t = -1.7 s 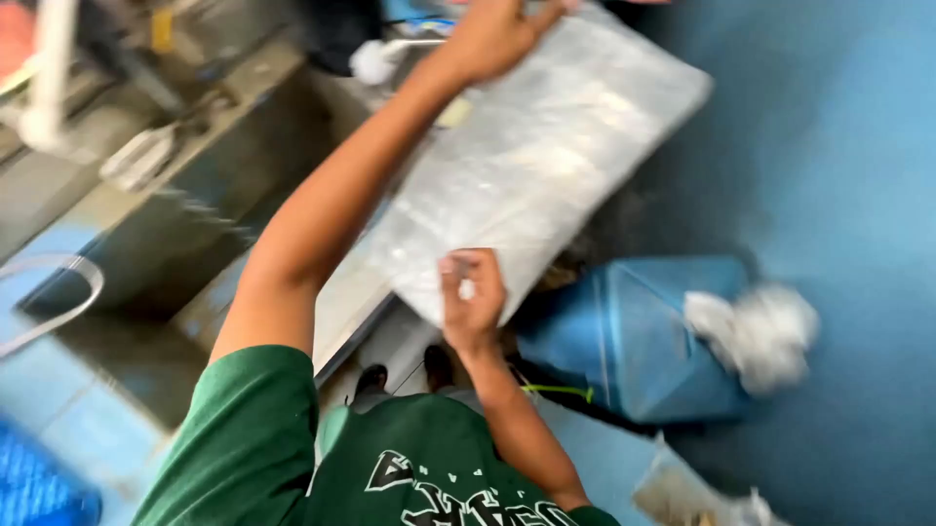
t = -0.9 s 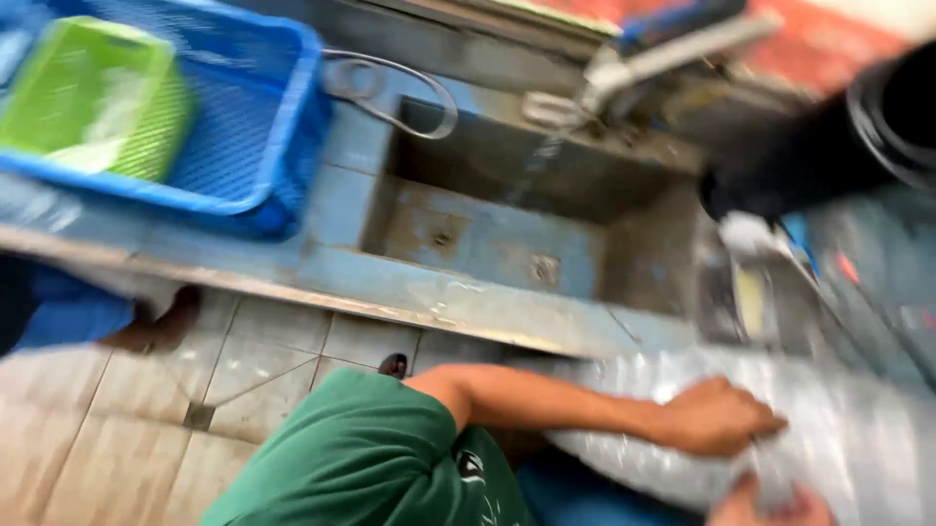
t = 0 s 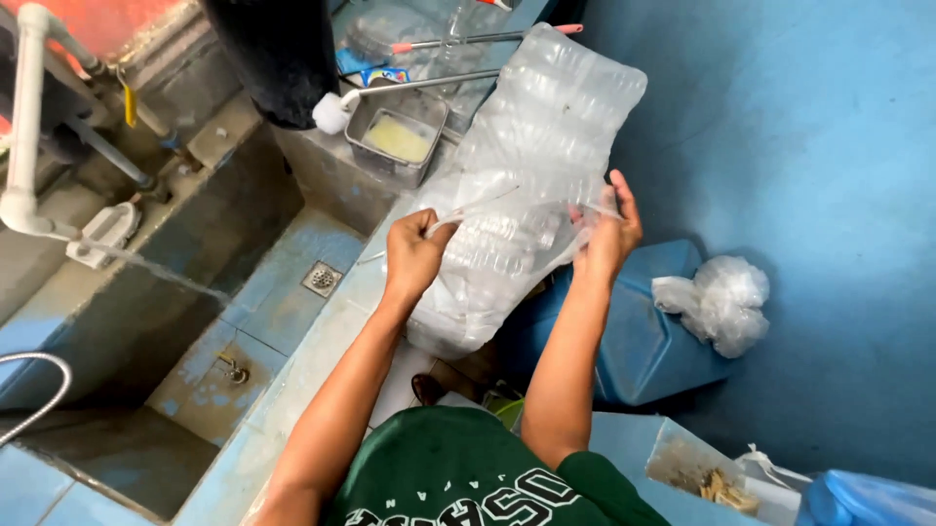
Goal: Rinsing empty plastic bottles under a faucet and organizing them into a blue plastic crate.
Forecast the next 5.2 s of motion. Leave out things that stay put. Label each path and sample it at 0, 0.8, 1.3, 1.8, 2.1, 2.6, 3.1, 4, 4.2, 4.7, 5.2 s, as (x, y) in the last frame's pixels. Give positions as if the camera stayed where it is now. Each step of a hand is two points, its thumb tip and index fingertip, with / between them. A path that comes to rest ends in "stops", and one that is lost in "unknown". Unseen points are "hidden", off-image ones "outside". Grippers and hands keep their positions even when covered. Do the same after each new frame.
large plastic-wrapped pack of empty bottles: (519, 190) (530, 177) (508, 196) (439, 284) (441, 238) stops
clear empty plastic bottle: hidden hidden hidden hidden (217, 295) (169, 266) hidden hidden hidden (142, 294) (202, 396)
left hand: (450, 222)/(436, 241) (426, 203)/(419, 220) (464, 234)/(437, 235) (310, 319)/(295, 292) (218, 395)/(211, 379) (190, 290)/(136, 271) (150, 231)/(129, 240) (134, 314)/(116, 316) (197, 323)/(184, 316) (173, 320)/(108, 316) (187, 388)/(200, 394)
right hand: (609, 189)/(616, 173) (596, 233)/(608, 195) (535, 259)/(543, 202) (380, 333)/(353, 271) (238, 333)/(235, 287) (178, 299)/(180, 264) (169, 305)/(166, 279) unknown

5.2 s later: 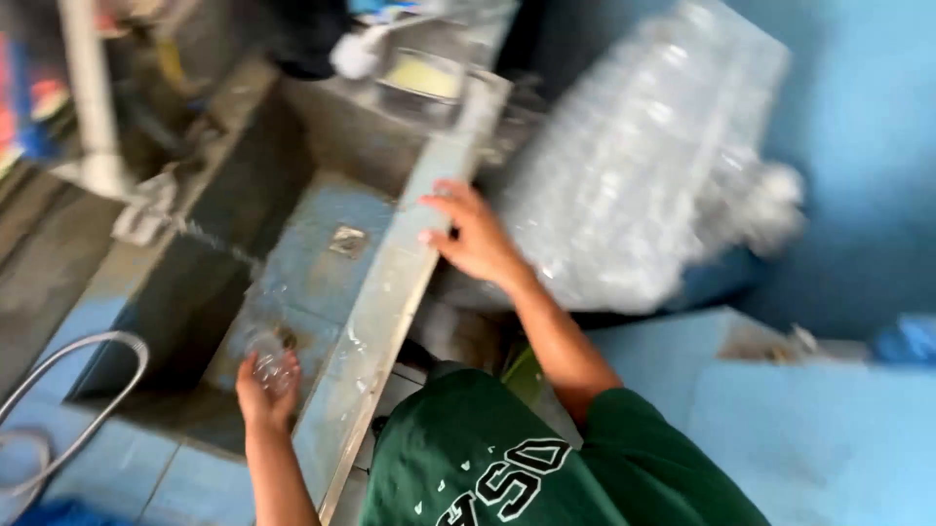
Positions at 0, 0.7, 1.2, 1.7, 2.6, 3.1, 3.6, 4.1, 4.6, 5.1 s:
clear empty plastic bottle: (271, 358) (259, 360) (275, 374) (210, 403) outside outside outside outside outside outside
clear empty plastic bottle: hidden hidden hidden (387, 238) (242, 240) (264, 229) (184, 337) outside outside outside
left hand: (256, 351)/(267, 356) (237, 365)/(254, 354) (246, 383)/(277, 366) (213, 423)/(223, 394) outside outside outside outside outside outside
right hand: (428, 229)/(424, 199) (688, 224)/(683, 222) (711, 214)/(693, 196) (400, 201)/(395, 198) (218, 193)/(222, 208) (237, 218)/(225, 236) (120, 277)/(103, 278) outside outside outside

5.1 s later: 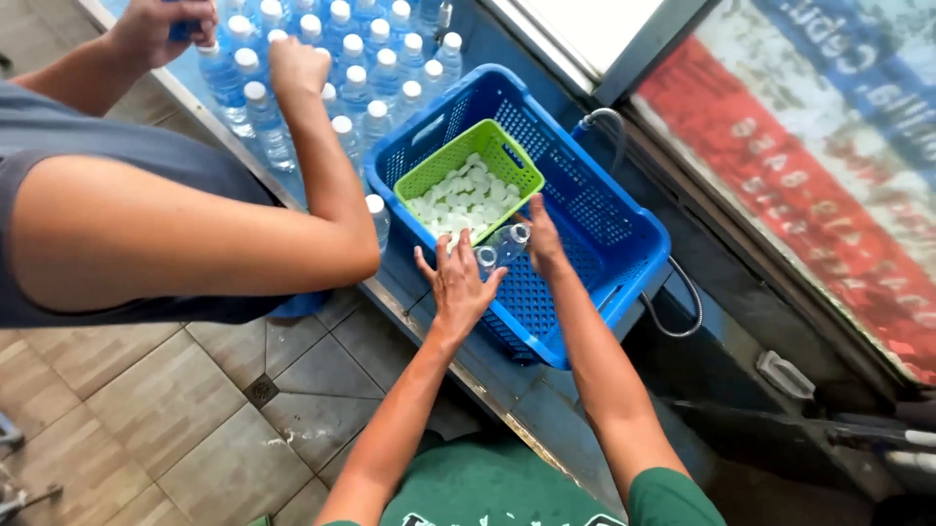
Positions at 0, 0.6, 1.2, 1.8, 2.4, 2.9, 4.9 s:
clear empty plastic bottle: (484, 263) (469, 248) (460, 252) hidden hidden hidden (479, 297)
clear empty plastic bottle: (510, 244) (496, 232) (482, 232) hidden hidden hidden (504, 279)
clear empty plastic bottle: hidden hidden hidden hidden hidden outside (767, 435)
left hand: (506, 274)/(467, 231) (484, 262)/(465, 233) (481, 263)/(446, 222) (601, 402)/(610, 350) outside outside (804, 440)/(794, 406)
right hand: (542, 186)/(527, 192) (531, 184)/(501, 187) (497, 201)/(490, 219) (692, 398)/(688, 376) outside outside outside

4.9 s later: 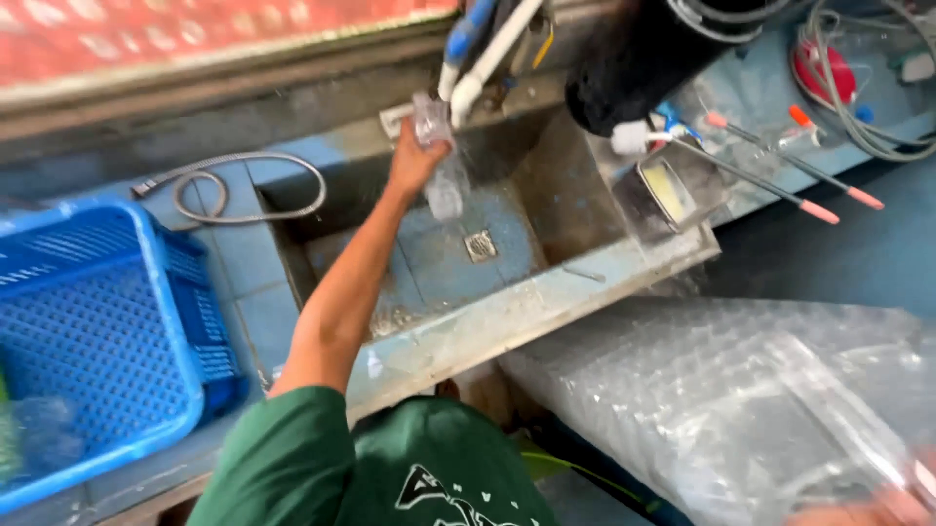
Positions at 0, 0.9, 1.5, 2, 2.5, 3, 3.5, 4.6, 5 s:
clear empty plastic bottle: (439, 158) (362, 286) (345, 332) (326, 366) (203, 481) outside (118, 518) outside outside
clear empty plastic bottle: (845, 413) (429, 156) (398, 219) (429, 222) (319, 244) (52, 314) (9, 377) outside outside
left hand: (451, 132)/(427, 112) (347, 251)/(361, 258) (316, 294)/(340, 304) (276, 327)/(297, 317) (136, 486)/(120, 442) outside (116, 506)/(49, 509) outside outside
right hand: (856, 426)/(889, 400) (428, 147)/(436, 130) (413, 205)/(404, 223) (402, 210)/(385, 223) (281, 199)/(274, 234) (11, 318)/outside outside outside outside

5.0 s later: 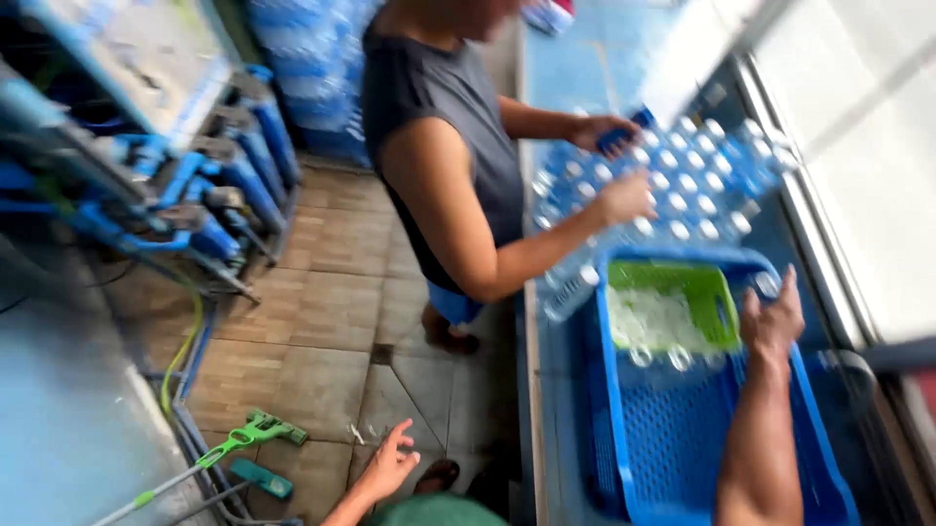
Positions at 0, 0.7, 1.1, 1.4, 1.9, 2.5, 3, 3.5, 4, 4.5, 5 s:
left hand: (419, 452)/(413, 418) outside outside outside outside outside unknown
right hand: (750, 289)/(793, 263) outside unknown

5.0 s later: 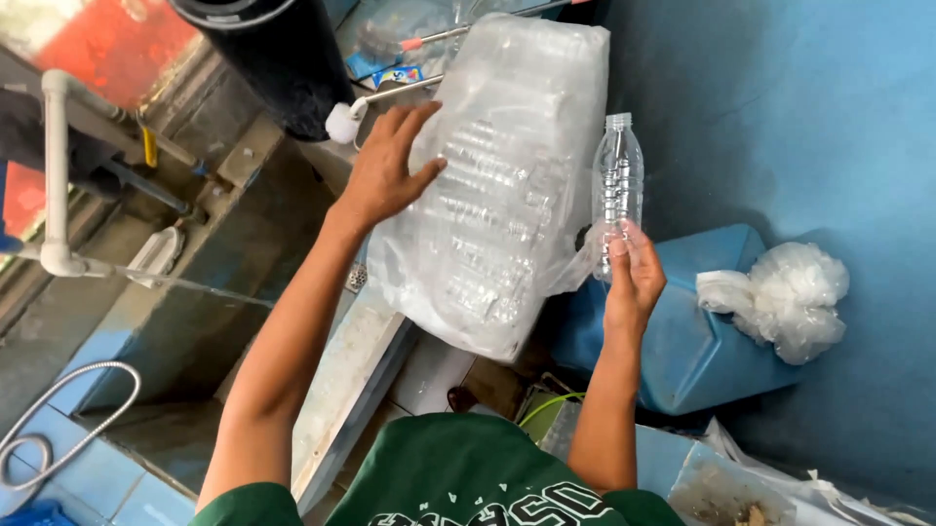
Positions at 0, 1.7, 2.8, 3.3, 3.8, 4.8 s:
large plastic-wrapped pack of empty bottles: (490, 190) (434, 242) hidden hidden hidden hidden
clear empty plastic bottle: (617, 197) (218, 271) (238, 371) (238, 404) (189, 456) outside
clear empty plastic bottle: hidden hidden (220, 247) hidden hidden outside
left hand: (441, 165)/(440, 103) (242, 274)/(226, 275) (180, 369)/(191, 368) (185, 400)/(210, 381) (132, 450)/(130, 430) outside
right hand: (616, 242)/(624, 222) (568, 269)/(600, 221) (213, 275)/(221, 238) unknown

